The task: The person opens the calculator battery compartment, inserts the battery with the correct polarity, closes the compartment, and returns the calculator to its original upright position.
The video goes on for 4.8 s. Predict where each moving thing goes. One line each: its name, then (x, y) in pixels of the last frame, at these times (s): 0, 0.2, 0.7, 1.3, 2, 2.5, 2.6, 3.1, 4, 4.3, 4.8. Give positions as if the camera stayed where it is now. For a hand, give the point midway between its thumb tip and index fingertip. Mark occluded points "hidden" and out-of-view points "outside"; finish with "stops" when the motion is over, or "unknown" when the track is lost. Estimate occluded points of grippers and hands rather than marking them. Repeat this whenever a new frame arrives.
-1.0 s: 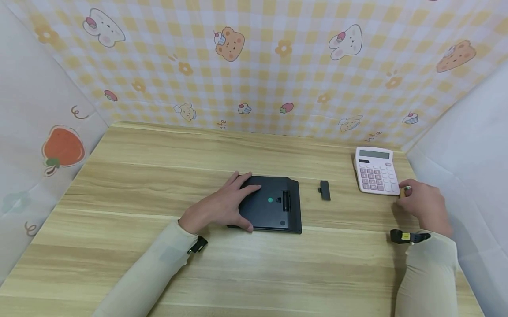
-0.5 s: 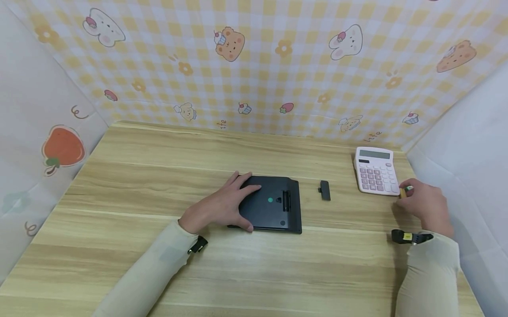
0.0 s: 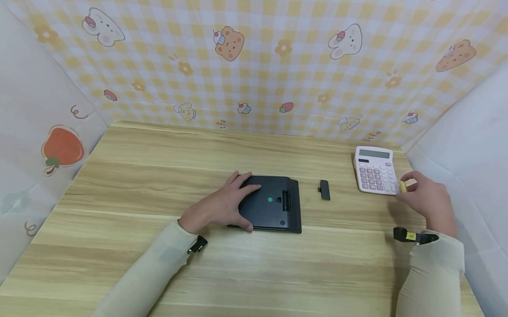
yellow battery: (402, 187) (397, 184) (380, 181) (360, 181) (341, 185) (327, 187) (324, 188) (312, 192) (295, 199) (292, 198) (290, 195)
right hand: (402, 189) (395, 186) (377, 182) (359, 182) (340, 187) (326, 190) (323, 191) (310, 194) (294, 199) (292, 198) (290, 192)

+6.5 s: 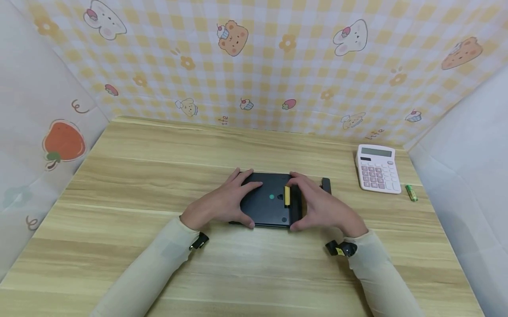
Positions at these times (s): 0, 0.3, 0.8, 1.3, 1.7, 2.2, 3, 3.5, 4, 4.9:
right hand: (285, 206) (285, 208) (285, 209) (286, 211) (286, 211) (286, 211) (318, 190) stops

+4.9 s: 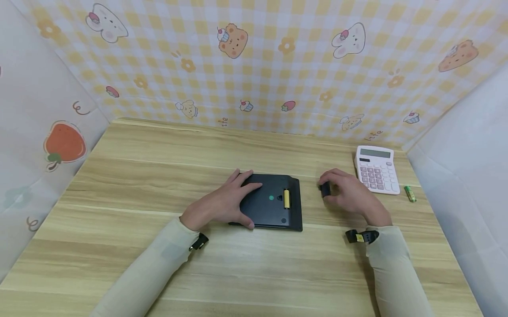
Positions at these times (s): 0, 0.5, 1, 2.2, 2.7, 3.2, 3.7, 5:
black battery cover: (325, 188) (320, 189) (314, 191) (296, 197) (294, 198) (291, 198) (288, 198) (286, 199)
right hand: (320, 193) (315, 193) (309, 196) (293, 200) (289, 202) (287, 202) (283, 203) (284, 205)

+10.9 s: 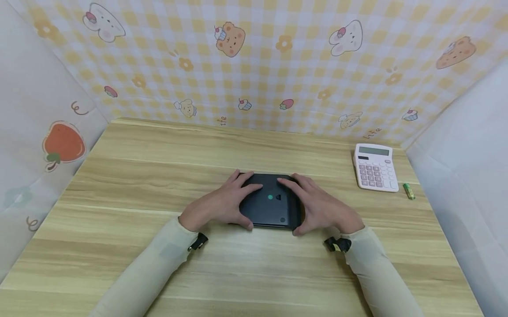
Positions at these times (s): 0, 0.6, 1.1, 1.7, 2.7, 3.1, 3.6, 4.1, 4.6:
black desktop calculator: (268, 202) (266, 202) (267, 202) (270, 202) (278, 190) (276, 180) (277, 179) (277, 180) (272, 184)
right hand: (283, 206) (281, 210) (286, 211) (287, 202) (304, 184) (310, 175) (311, 174) (308, 171) (302, 171)

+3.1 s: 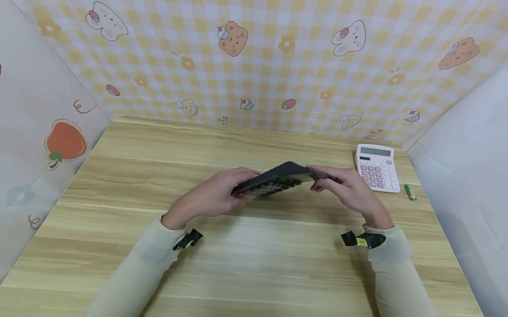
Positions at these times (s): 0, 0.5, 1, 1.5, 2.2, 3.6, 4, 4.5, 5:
black desktop calculator: (278, 180) (279, 179) (278, 179) (273, 183) (268, 190) (266, 194) stops
left hand: (250, 189) (251, 191) (250, 186) (244, 191) (239, 205) (238, 210) stops
right hand: (312, 175) (313, 174) (310, 171) (304, 171) (290, 182) (287, 188) (287, 187) (288, 186) (286, 190)

